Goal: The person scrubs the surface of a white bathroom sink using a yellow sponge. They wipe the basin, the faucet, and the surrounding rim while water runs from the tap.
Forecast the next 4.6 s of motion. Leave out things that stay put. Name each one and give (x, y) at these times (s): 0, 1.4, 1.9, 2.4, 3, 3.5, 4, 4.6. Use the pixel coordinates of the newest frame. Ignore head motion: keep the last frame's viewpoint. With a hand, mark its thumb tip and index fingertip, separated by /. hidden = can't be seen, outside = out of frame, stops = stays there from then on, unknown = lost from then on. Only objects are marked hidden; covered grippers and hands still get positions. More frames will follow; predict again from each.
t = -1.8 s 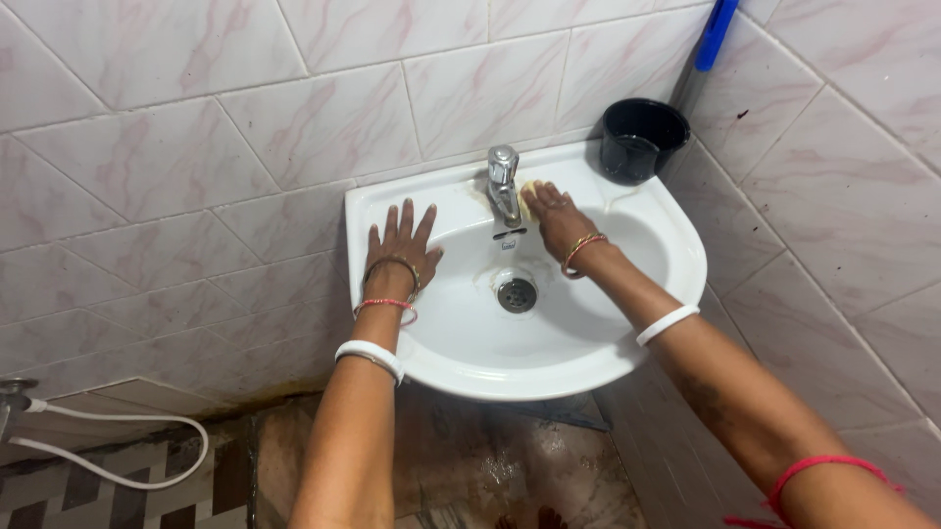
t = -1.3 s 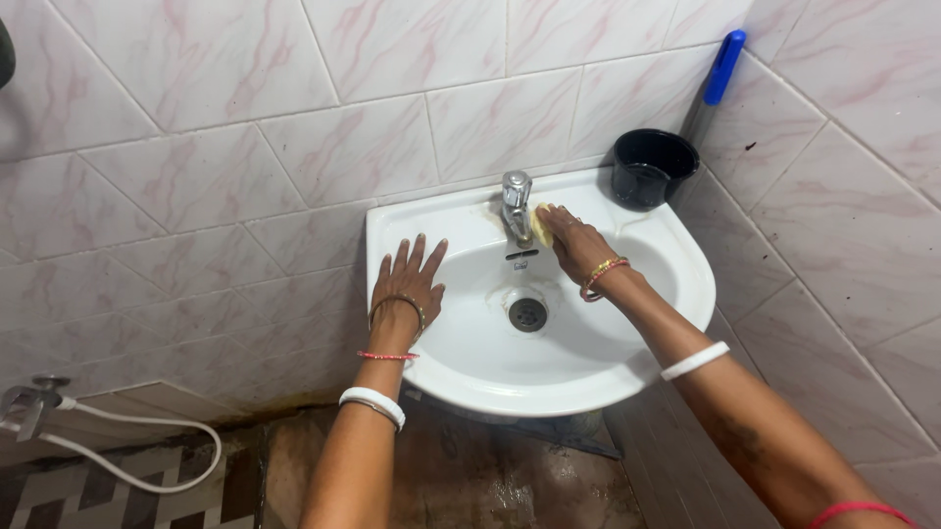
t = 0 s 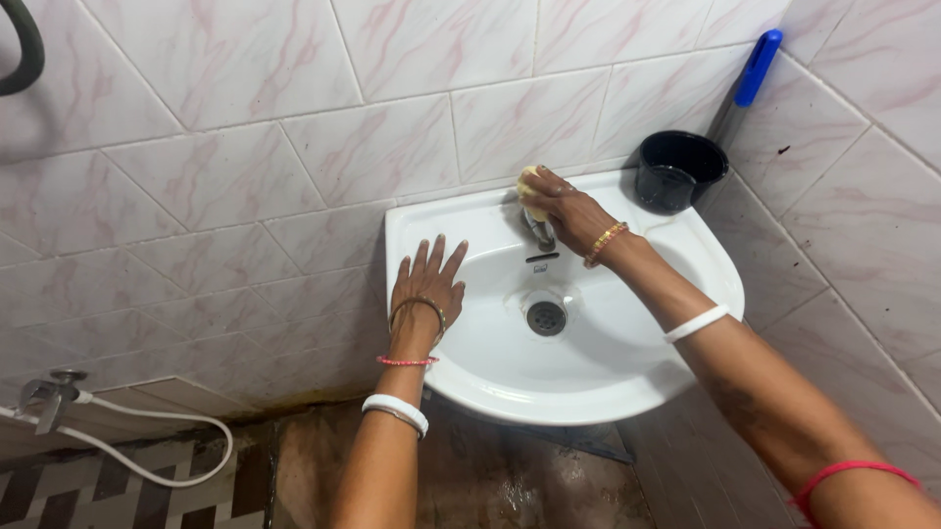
yellow sponge cloth: (529, 190) (564, 244) (562, 232) (569, 225) (571, 213) (568, 204) (574, 209) (585, 203)
right hand: (555, 212)/(521, 199) (590, 254)/(556, 236) (587, 248)/(557, 225) (579, 246)/(570, 215) (577, 236)/(570, 205) (583, 218)/(565, 200) (591, 219)/(576, 206) (601, 212)/(584, 194)

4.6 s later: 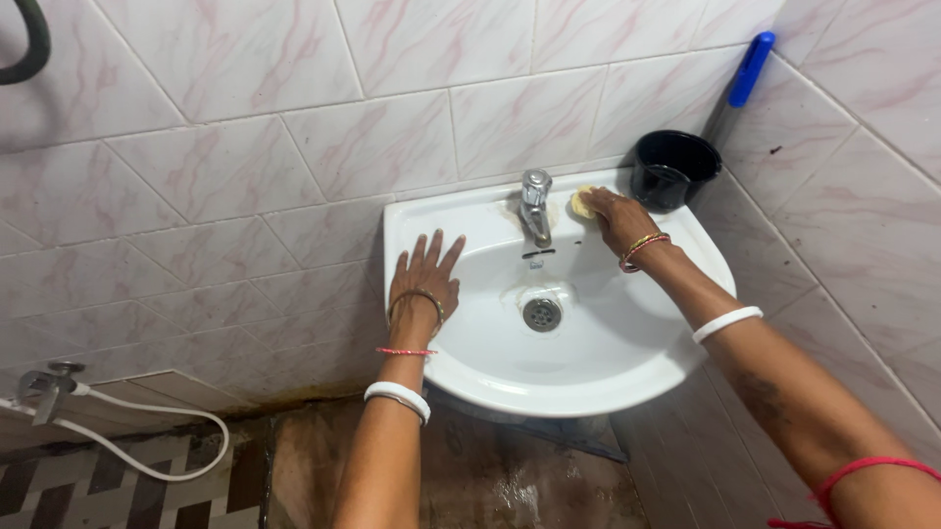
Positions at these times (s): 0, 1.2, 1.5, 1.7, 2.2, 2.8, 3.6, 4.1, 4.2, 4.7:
yellow sponge cloth: (584, 203) (558, 199) (529, 167) (521, 187) (557, 175) (538, 190) (544, 244) (544, 242) (555, 232) (554, 244)
right hand: (600, 212)/(583, 194) (559, 190)/(554, 189) (539, 165)/(533, 152) (532, 192)/(515, 183) (568, 180)/(551, 161) (584, 218)/(528, 196) (574, 251)/(538, 228) (564, 247)/(529, 227) (578, 238)/(558, 226) (566, 249)/(547, 232)

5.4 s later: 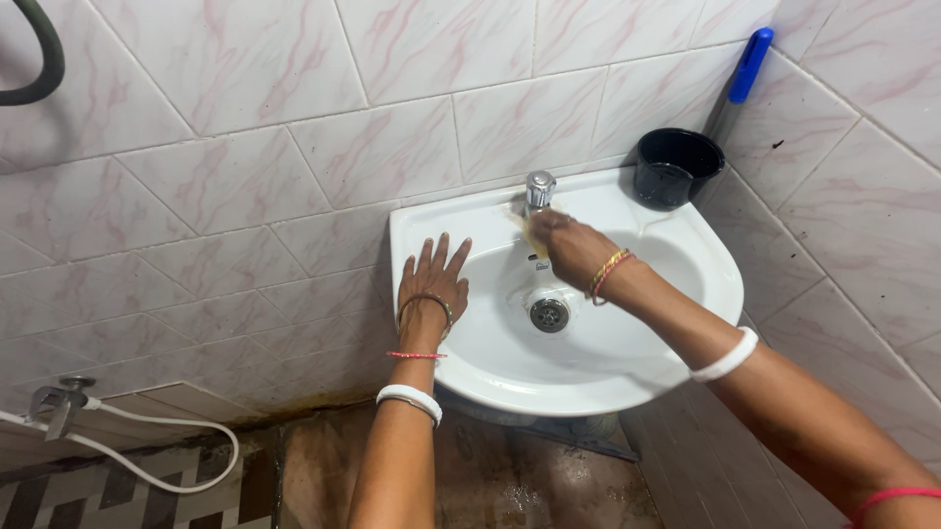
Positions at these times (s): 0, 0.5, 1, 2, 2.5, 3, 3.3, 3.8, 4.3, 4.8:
yellow sponge cloth: (534, 234) (566, 236) (572, 257) (586, 244) (552, 199) (546, 190) (544, 172) (551, 179) (569, 198) (551, 244)
right hand: (566, 251)/(539, 235) (598, 247)/(567, 234) (589, 260)/(573, 245) (606, 238)/(587, 233) (579, 204)/(553, 191) (572, 207)/(545, 180) (570, 185)/(545, 160) (584, 194)/(550, 171) (592, 221)/(561, 197) (578, 245)/(544, 236)

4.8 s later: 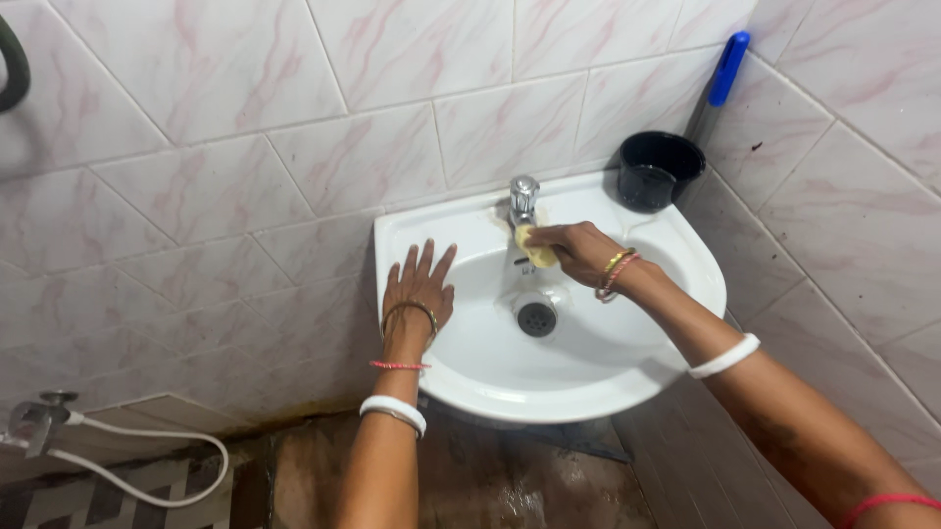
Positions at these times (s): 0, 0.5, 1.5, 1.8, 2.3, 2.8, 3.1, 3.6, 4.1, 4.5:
yellow sponge cloth: (535, 245) (531, 245) (533, 268) (573, 244) (550, 213) (547, 209) (568, 206) (522, 186) (512, 183) (552, 210)
right hand: (561, 246)/(528, 238) (554, 253)/(523, 244) (546, 255)/(529, 255) (589, 236)/(586, 237) (566, 234)/(548, 218) (564, 233)/(543, 210) (592, 214)/(573, 200) (526, 211)/(498, 169) (499, 199)/(521, 180) (555, 223)/(564, 177)

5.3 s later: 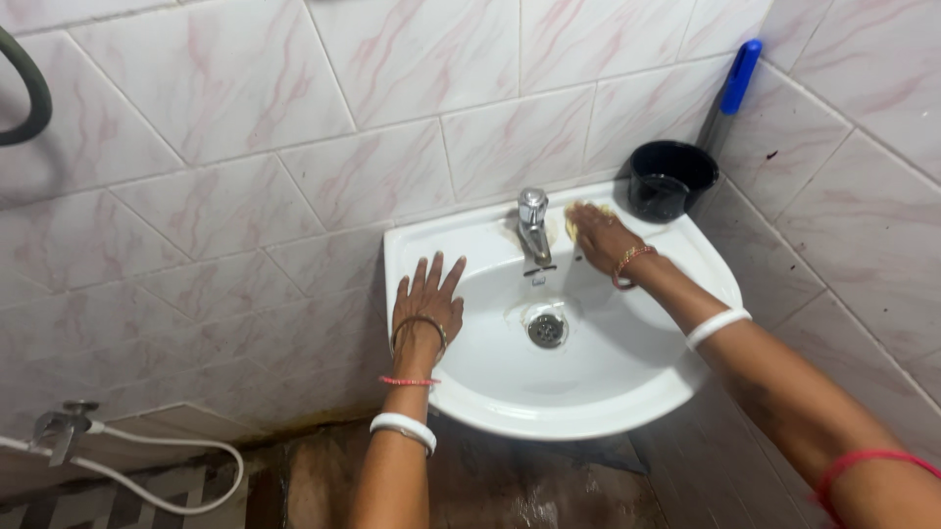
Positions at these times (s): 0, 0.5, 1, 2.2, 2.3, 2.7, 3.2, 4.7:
yellow sponge cloth: (579, 222) (583, 222) (600, 230) (479, 246) (479, 256) (492, 261) (493, 231) (479, 230)
left hand: (458, 300)/(461, 257) (458, 297)/(460, 254) (455, 307)/(457, 258) (457, 308)/(445, 258) (459, 307)/(447, 258) (485, 294)/(481, 252) (514, 258)/(506, 227) (498, 252)/(487, 225)
right hand: (579, 234)/(568, 208) (581, 239)/(570, 210) (627, 255)/(584, 225) (509, 259)/(473, 225) (501, 277)/(479, 243) (565, 248)/(561, 221) (564, 280)/(554, 227) (554, 276)/(554, 229)

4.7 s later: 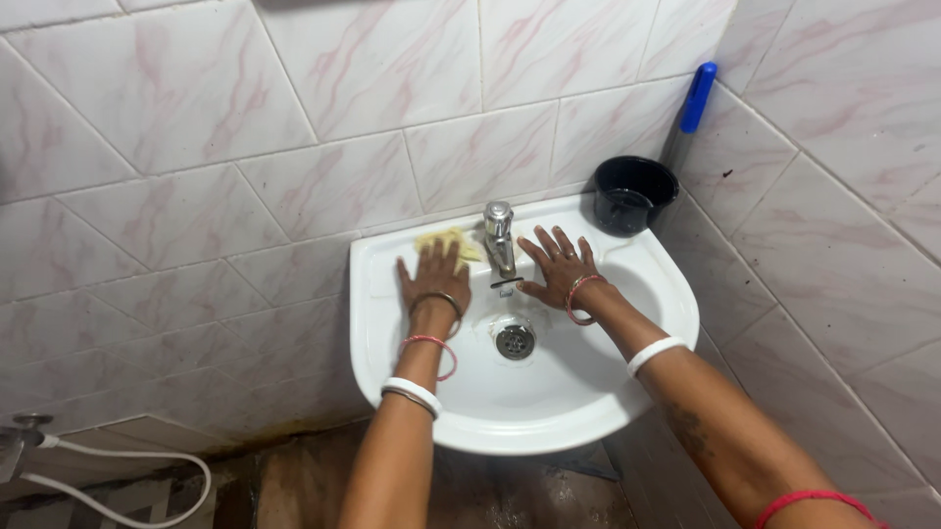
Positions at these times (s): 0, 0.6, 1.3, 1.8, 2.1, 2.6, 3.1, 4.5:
yellow sponge cloth: (445, 245) (390, 284) (395, 286) (464, 246) (424, 257) (463, 246) (407, 271) (391, 261)
left hand: (463, 267)/(454, 240) (412, 306)/(397, 278) (425, 297)/(401, 276) (491, 270)/(482, 244) (444, 276)/(433, 252) (487, 274)/(480, 245) (431, 290)/(415, 261) (420, 276)/(397, 253)

